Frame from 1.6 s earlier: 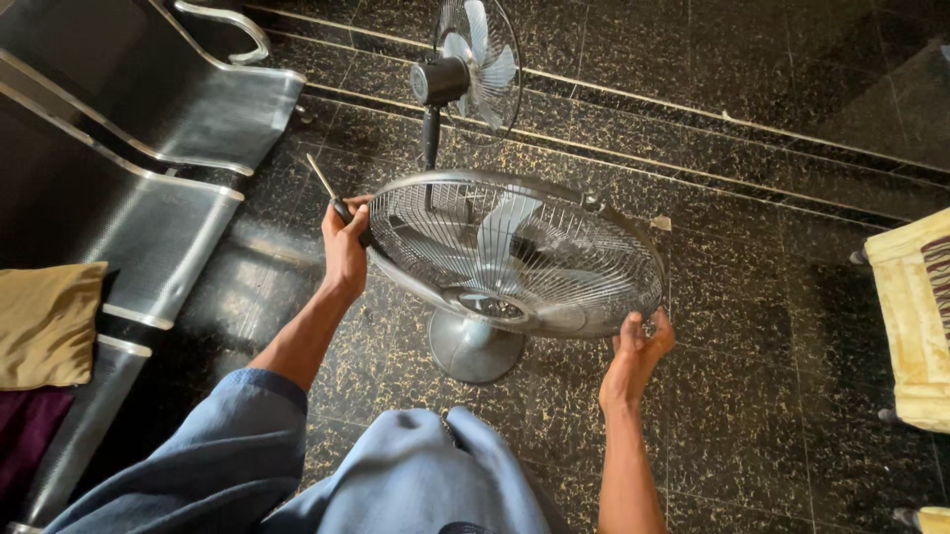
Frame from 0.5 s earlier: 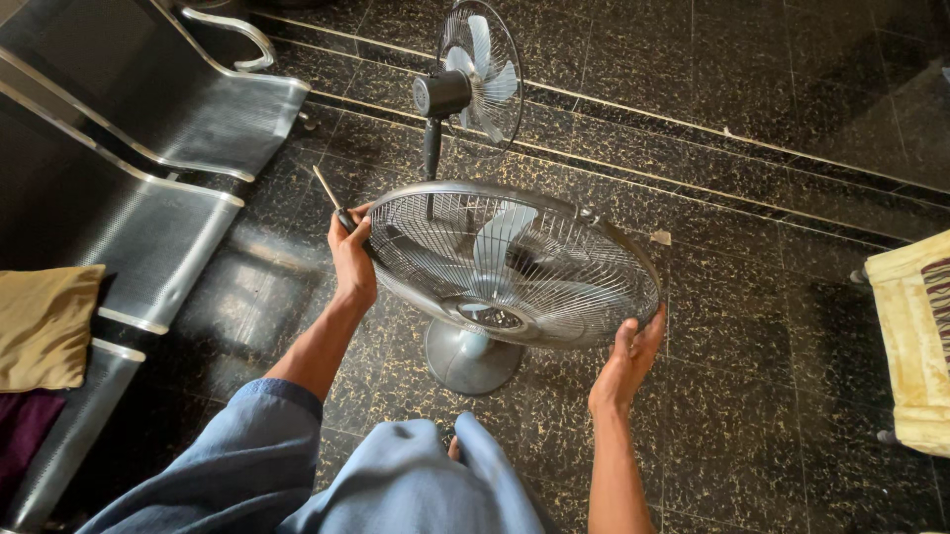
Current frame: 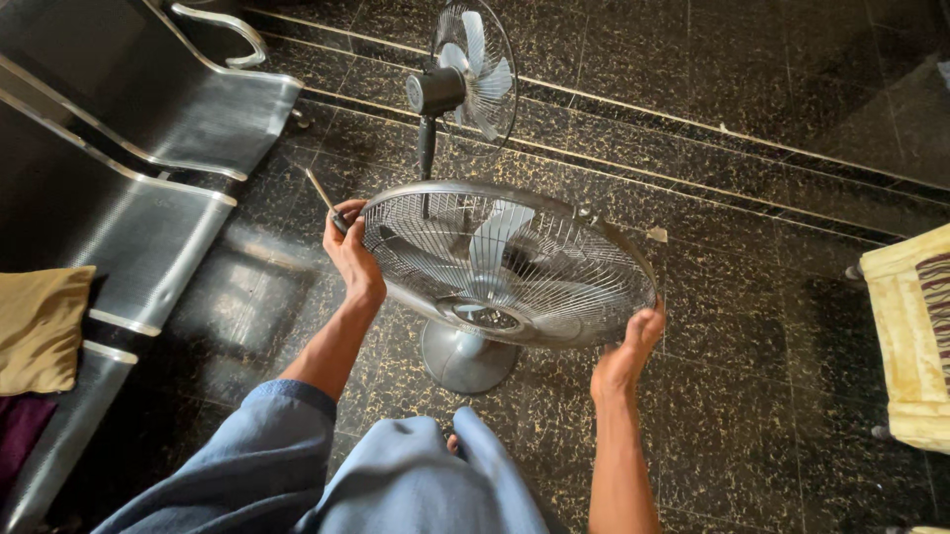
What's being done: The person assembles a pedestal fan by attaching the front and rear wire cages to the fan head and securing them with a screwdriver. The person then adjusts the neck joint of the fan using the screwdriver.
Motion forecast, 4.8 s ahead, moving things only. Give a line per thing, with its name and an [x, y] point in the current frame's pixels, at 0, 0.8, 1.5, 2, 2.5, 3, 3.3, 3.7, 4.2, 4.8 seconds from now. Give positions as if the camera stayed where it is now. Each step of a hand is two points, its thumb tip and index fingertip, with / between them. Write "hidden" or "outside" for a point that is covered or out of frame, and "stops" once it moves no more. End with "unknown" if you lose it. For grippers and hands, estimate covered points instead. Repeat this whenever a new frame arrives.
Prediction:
black-handled screwdriver: [330, 206] [336, 197] [334, 200] [335, 201] [340, 201] [339, 202] [339, 198] [341, 200] [340, 199] [347, 188]
front wire fan cage: [497, 282] [496, 278] [495, 275] [497, 275] [500, 278] [505, 277] [503, 277] [504, 283] [448, 413] [448, 413]
grey fan cage rim ring: [509, 263] [507, 260] [508, 256] [506, 252] [508, 255] [509, 251] [504, 251] [511, 255] [498, 257] [507, 238]
left hand: [360, 220]/[361, 204] [350, 190]/[362, 208] [347, 192]/[360, 211] [347, 193]/[361, 205] [351, 193]/[367, 204] [348, 191]/[362, 210] [350, 186]/[366, 208] [350, 187]/[368, 204] [351, 183]/[363, 182] [356, 173]/[376, 176]
right hand: [648, 311]/[659, 296] [646, 300]/[654, 271] [591, 211]/[596, 198] [598, 209]/[594, 198] [564, 187]/[580, 170] [433, 183]/[474, 177] [437, 184]/[473, 167] [444, 239]/[470, 159] [574, 222]/[601, 214] [543, 293]/[581, 264]

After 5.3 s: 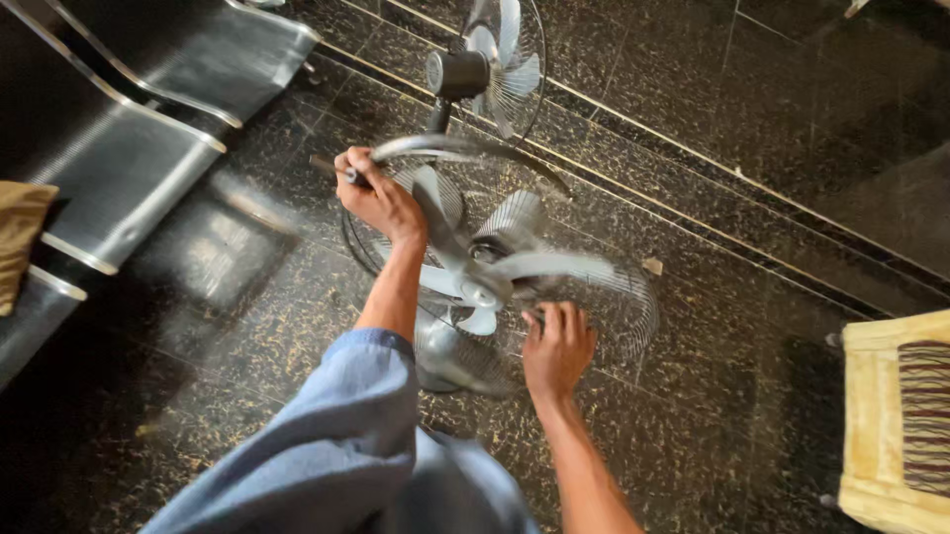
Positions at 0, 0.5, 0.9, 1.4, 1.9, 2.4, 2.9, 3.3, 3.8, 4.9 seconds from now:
black-handled screwdriver: [343, 172] [344, 171] [336, 170] [335, 161] [341, 157] [349, 158] [348, 160] [351, 177] [343, 218] [389, 291]
grey pedestal fan with rear cage: [487, 276] [488, 281] [486, 287] [493, 299] stops
grey fan cage rim ring: [482, 230] [485, 239] [485, 244] [496, 249] [504, 257] [524, 263] [518, 270] [525, 275] [517, 279] [524, 307]
left hand: [350, 151]/[374, 162] [358, 153]/[376, 165] [358, 160]/[372, 173] [357, 161]/[372, 177] [363, 163]/[381, 184] [371, 163]/[383, 179] [372, 163]/[381, 184] [371, 178]/[380, 197] [368, 217]/[371, 208] [411, 299]/[411, 291]
right hand: [531, 312]/[542, 311] [531, 315]/[546, 315] [537, 317]/[552, 316] [553, 329]/[573, 310] [627, 190]/[645, 157] [612, 246]/[615, 228] [601, 288]/[614, 260] [648, 335]/[660, 314] [649, 358]/[668, 346] [599, 421]/[627, 397]

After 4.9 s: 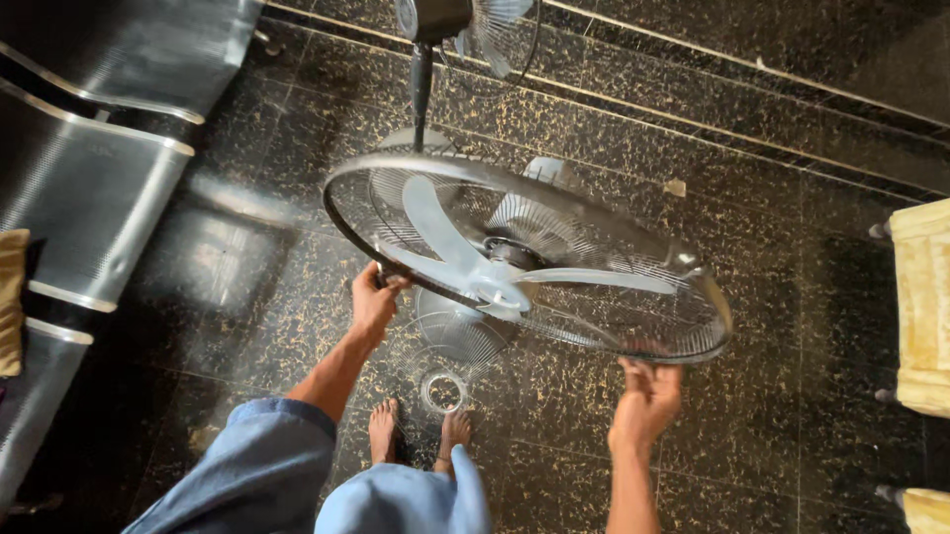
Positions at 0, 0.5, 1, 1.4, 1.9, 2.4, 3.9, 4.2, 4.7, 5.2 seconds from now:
black-handled screwdriver: [380, 274] [418, 293] [403, 303] [341, 351] [370, 373] [370, 389] [236, 252] [249, 229] [264, 229] [271, 223]
front wire fan cage: [444, 392] [444, 392] [444, 392] [444, 392] [444, 392] [429, 387] [445, 349] [476, 341] [481, 342] [486, 335]
left hand: [405, 279]/[403, 270] [441, 292]/[434, 287] [420, 298]/[421, 295] [360, 344]/[363, 346] [381, 375]/[384, 377] [377, 392]/[381, 391] [254, 259]/[257, 256] [270, 233]/[279, 230] [287, 235]/[300, 224] [292, 230]/[305, 223]
right hand: [631, 371]/[656, 341] [548, 336]/[554, 325] [551, 342]/[550, 333] [497, 374]/[502, 358] [474, 323]/[487, 312] [465, 322]/[474, 328] [662, 372]/[649, 387] [722, 395]/[690, 411] [701, 403]/[671, 403] [705, 393]/[674, 400]

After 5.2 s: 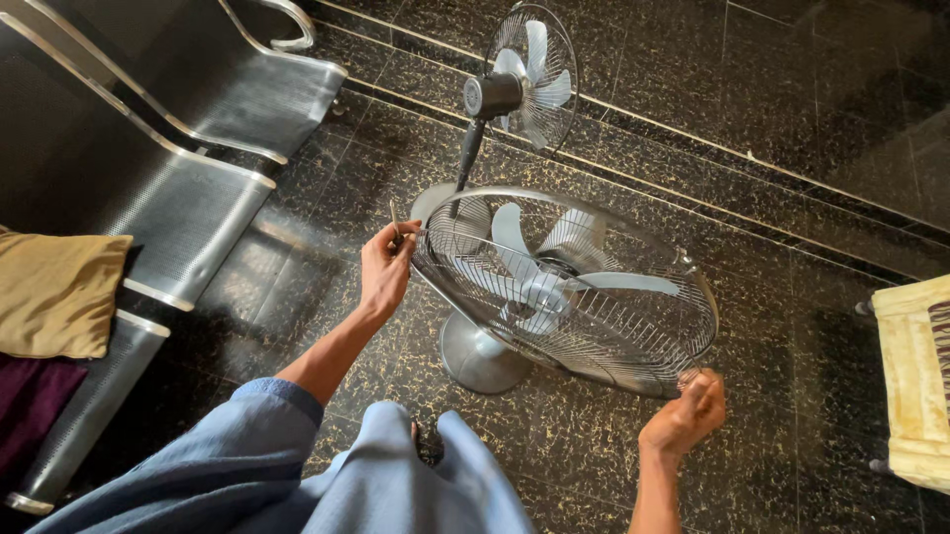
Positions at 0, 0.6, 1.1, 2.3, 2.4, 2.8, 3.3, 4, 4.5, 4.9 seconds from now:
black-handled screwdriver: [396, 230] [399, 234] [407, 228] [412, 217] [413, 217] [421, 209] [421, 205] [416, 205] [416, 204] hidden
front wire fan cage: [546, 323] [547, 321] [552, 315] [546, 306] [547, 306] [552, 296] [556, 297] [550, 300] stops
left hand: [411, 236]/[419, 233] [415, 238]/[421, 233] [421, 227]/[413, 200] [426, 217]/[435, 205] [426, 220]/[435, 206] [423, 214]/[438, 198] [426, 192]/[435, 203] stops
right hand: [708, 377]/[685, 388] [703, 372]/[686, 377] [705, 365]/[716, 341] [705, 353]/[702, 324] [708, 353]/[704, 325] [714, 341]/[713, 320] [721, 344]/[706, 324] [723, 372]/[701, 348] [716, 372]/[696, 348] [706, 379]/[690, 359]

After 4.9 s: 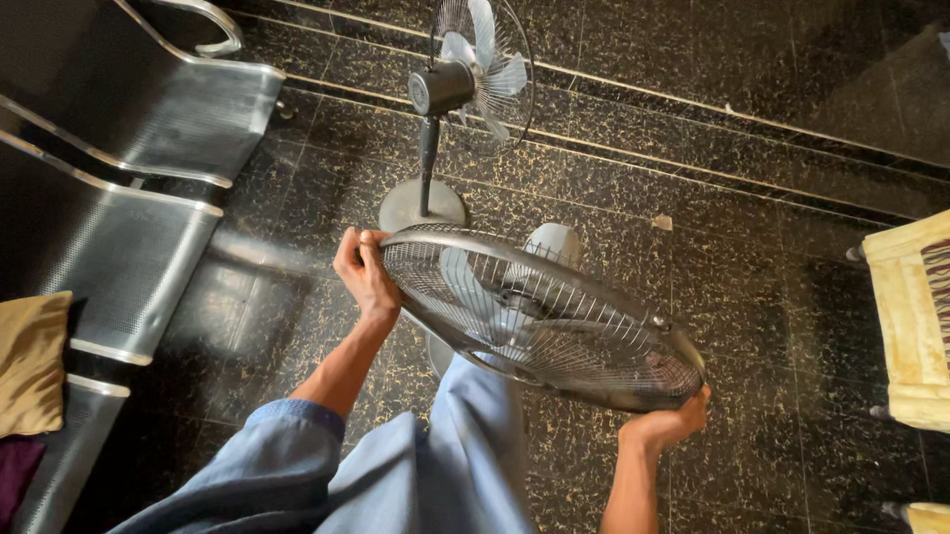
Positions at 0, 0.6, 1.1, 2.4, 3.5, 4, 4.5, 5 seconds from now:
black-handled screwdriver: hidden hidden hidden hidden [351, 240] [355, 231] [361, 256] [594, 338]
left hand: [363, 229]/[382, 244] [360, 222]/[382, 236] [357, 218]/[378, 231] [357, 224]/[374, 239] [361, 223]/[376, 239] [365, 222]/[377, 240] [373, 255]/[378, 243] [650, 350]/[637, 351]
right hand: [703, 393]/[685, 367] [624, 392]/[603, 372] [517, 346]/[504, 336] [473, 323]/[458, 320] [692, 380]/[735, 350] [604, 355]/[647, 292] [607, 348]/[650, 291] [613, 327]/[648, 270]

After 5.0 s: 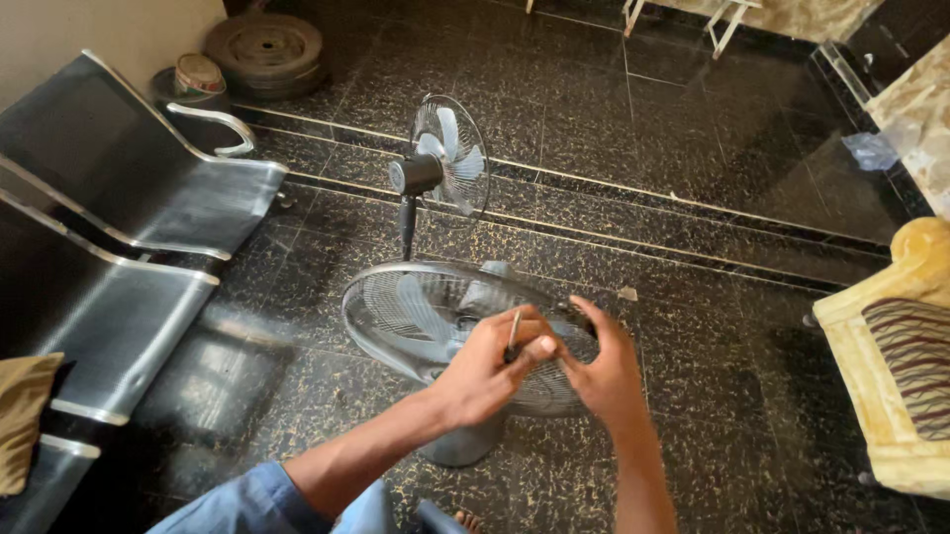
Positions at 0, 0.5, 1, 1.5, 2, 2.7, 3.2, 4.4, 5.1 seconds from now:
black-handled screwdriver: [512, 340] [557, 356] [640, 349] [628, 341] [620, 345] [623, 339] [627, 339] [613, 338] [625, 334]
front wire fan cage: [453, 349] [527, 336] [509, 355] [512, 353] [510, 356] stops
grey pedestal fan with rear cage: [465, 332] [533, 318] [514, 336] stops
grey fan cage rim ring: [472, 337] [539, 326] [513, 341] stops
left hand: [556, 345]/[551, 352] [605, 332]/[603, 343] [546, 367]/[571, 264] [547, 359]/[564, 299] [555, 357]/[563, 299] [560, 364]/[573, 300] [562, 360]/[572, 298] [561, 359]/[563, 296] [560, 357]/[564, 300]
right hand: [542, 345]/[573, 299] [581, 387]/[582, 349] [666, 365]/[648, 351] [657, 356]/[637, 339] [640, 355]/[634, 339] [630, 352]/[631, 343] [636, 349]/[639, 340] [634, 337]/[621, 334] [639, 344]/[632, 342]

